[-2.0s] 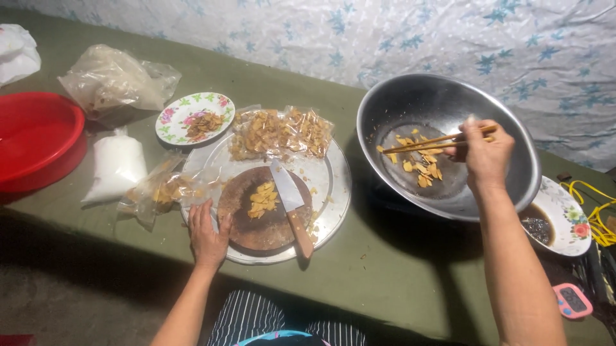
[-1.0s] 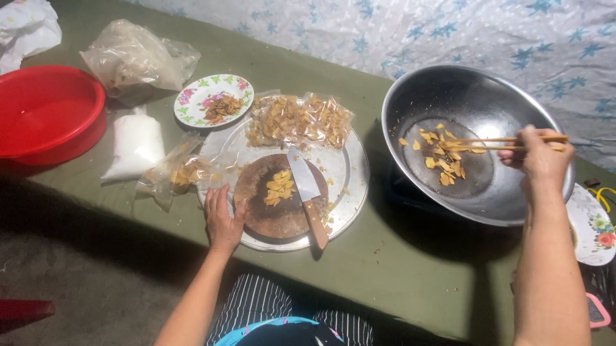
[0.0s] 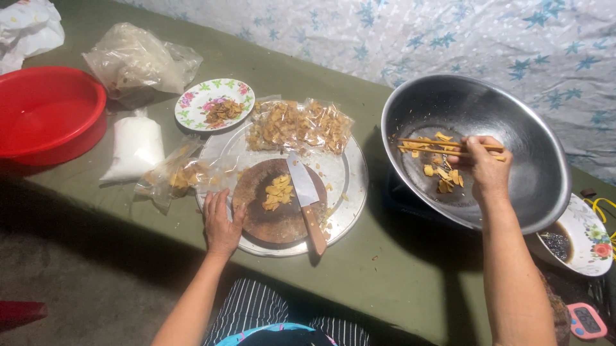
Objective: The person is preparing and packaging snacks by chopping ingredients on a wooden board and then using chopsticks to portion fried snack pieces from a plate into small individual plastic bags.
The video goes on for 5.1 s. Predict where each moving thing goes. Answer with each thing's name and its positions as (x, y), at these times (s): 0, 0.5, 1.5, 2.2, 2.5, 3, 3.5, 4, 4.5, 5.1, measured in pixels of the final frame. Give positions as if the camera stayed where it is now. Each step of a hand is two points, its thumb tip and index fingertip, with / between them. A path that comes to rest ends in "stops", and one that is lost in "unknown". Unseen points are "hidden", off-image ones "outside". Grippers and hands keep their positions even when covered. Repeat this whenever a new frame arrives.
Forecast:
pair of wooden chopsticks: (450, 147) (487, 150) (513, 159) (473, 144) (496, 147) (486, 162) (519, 169) (466, 167) (520, 184) (518, 198)
right hand: (469, 136)/(465, 141) (501, 142)/(498, 145) (527, 152)/(524, 154) (486, 136)/(485, 142) (523, 135)/(513, 144) (507, 148)/(505, 155) (532, 159)/(527, 165) (487, 157)/(480, 161) (539, 176)/(534, 181) (543, 189)/(540, 196)

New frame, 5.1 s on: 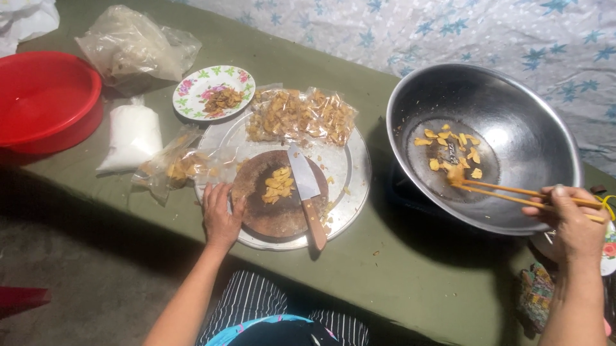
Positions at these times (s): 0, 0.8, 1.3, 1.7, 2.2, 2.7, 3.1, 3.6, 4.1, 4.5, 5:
pair of wooden chopsticks: (527, 197) (497, 178) (524, 182) (511, 176) (518, 170) (534, 175) (516, 171) (531, 180) (542, 183) (539, 182) (544, 178)
right hand: (555, 188)/(551, 195) (517, 170)/(509, 175) (542, 175)/(537, 178) (525, 170)/(521, 174) (537, 161)/(531, 167) (567, 166)/(560, 180) (533, 158)/(526, 167) (560, 170)/(549, 177) (578, 174)/(572, 185) (573, 174)/(570, 182) (579, 171)/(570, 177)

